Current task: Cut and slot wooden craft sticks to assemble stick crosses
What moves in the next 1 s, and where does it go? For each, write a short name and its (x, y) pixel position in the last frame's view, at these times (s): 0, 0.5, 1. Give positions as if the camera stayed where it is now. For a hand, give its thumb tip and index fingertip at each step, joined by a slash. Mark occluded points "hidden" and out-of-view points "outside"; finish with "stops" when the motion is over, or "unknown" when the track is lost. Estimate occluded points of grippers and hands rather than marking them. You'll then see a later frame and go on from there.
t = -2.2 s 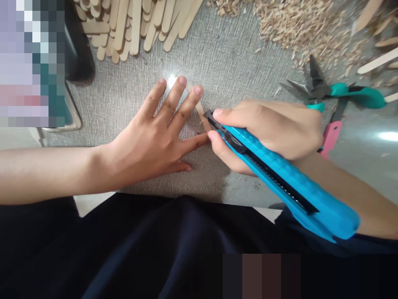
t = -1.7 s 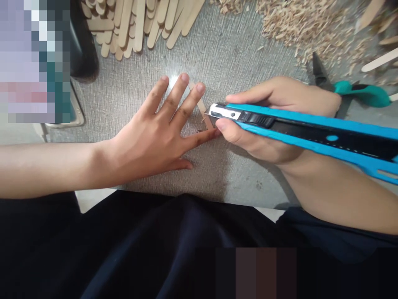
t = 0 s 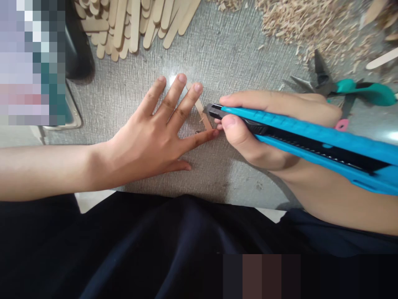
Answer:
blue utility knife: (305, 145) (312, 120) (304, 127)
right hand: (227, 118)/(216, 116) (220, 112)/(215, 98) (212, 127)/(213, 113)

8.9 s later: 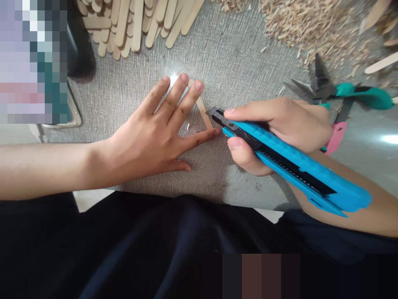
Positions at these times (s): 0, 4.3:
blue utility knife: (288, 163) (312, 139)
right hand: (221, 137)/(216, 117) (218, 126)/(220, 114)

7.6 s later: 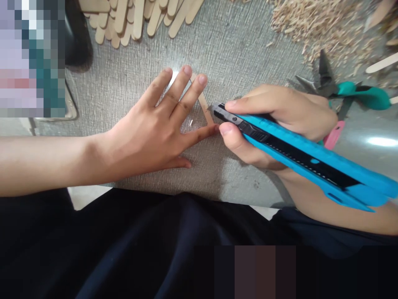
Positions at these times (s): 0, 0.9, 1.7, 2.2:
blue utility knife: (304, 152) (320, 112) (313, 132) (271, 170)
left hand: (190, 161)/(229, 115) (189, 162)/(230, 116) (191, 161)/(231, 114) (188, 160)/(215, 120)

